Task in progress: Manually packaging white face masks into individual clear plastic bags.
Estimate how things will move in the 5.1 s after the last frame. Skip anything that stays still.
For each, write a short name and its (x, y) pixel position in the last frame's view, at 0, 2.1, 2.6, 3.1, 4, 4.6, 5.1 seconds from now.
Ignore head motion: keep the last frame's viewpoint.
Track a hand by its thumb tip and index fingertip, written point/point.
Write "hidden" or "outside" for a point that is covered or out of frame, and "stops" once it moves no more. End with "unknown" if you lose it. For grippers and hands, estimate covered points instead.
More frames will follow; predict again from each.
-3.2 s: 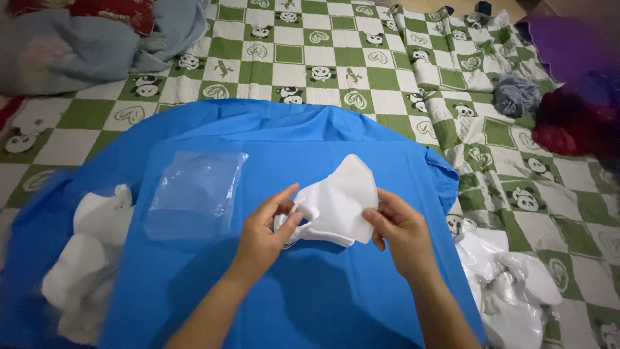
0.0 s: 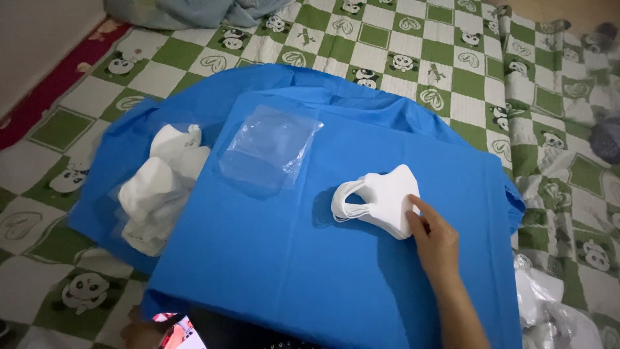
stack of white face masks: (385, 200) (385, 200) (385, 200) (385, 197) (410, 202) (402, 205) (403, 206)
right hand: (410, 215)/(413, 197) (409, 211)/(411, 195) (413, 206)/(426, 192) (403, 213)/(421, 195) (407, 225)/(452, 187) (403, 236)/(439, 192) (405, 234)/(442, 189)

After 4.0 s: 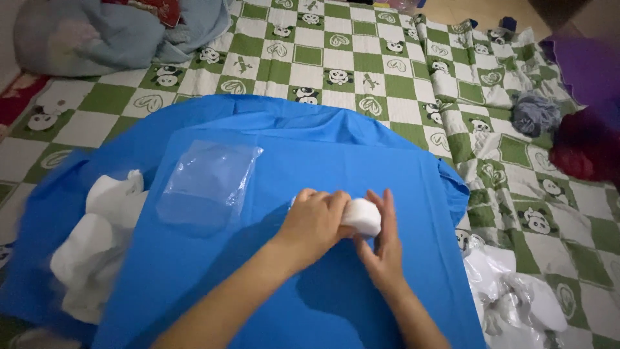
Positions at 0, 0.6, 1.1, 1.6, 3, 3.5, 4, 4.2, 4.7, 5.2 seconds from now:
stack of white face masks: (349, 215) (341, 220) (343, 220) (342, 224) (302, 268) (313, 257) (313, 250) (308, 244) (314, 232) (313, 217)
clear plastic bag: (209, 183) (209, 183) (209, 183) (209, 183) (312, 203) (320, 197) (316, 196) (312, 196) (318, 193) (315, 192)
left hand: (352, 230)/(342, 205) (352, 235)/(346, 208) (349, 235)/(339, 211) (342, 243)/(332, 208) (292, 217)/(298, 204) (308, 215)/(309, 198) (307, 239)/(284, 201) (302, 233)/(281, 199) (290, 224)/(284, 206) (284, 224)/(286, 200)
right hand: (354, 237)/(387, 193) (353, 249)/(375, 201) (354, 246)/(378, 197) (356, 244)/(364, 202) (332, 273)/(318, 248) (335, 263)/(325, 238) (334, 260)/(329, 236) (320, 299)/(320, 236) (342, 247)/(327, 220) (338, 233)/(297, 207)

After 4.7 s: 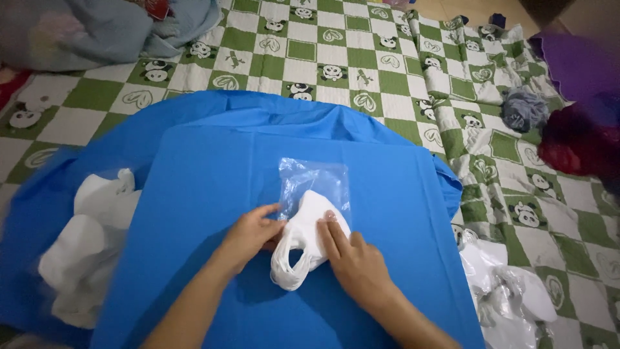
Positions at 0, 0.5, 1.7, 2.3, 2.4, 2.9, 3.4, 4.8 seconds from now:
stack of white face masks: (310, 233) (309, 216) (299, 186) (301, 185) (301, 185) (300, 185) (302, 187) (304, 189)
clear plastic bag: (314, 192) (311, 190) (297, 191) (299, 190) (300, 189) (297, 190) (297, 191) (300, 193)
left hand: (285, 224)/(279, 205) (279, 224)/(280, 199) (281, 244)/(274, 189) (296, 233)/(302, 203) (297, 232)/(291, 196) (302, 227)/(295, 218) (280, 222)/(282, 189) (282, 222)/(288, 211)
right hand: (339, 247)/(324, 220) (334, 232)/(293, 207) (315, 217)/(292, 186) (317, 223)/(314, 198) (319, 222)/(314, 197) (327, 232)/(325, 212) (321, 218)/(320, 197) (339, 254)/(325, 221)

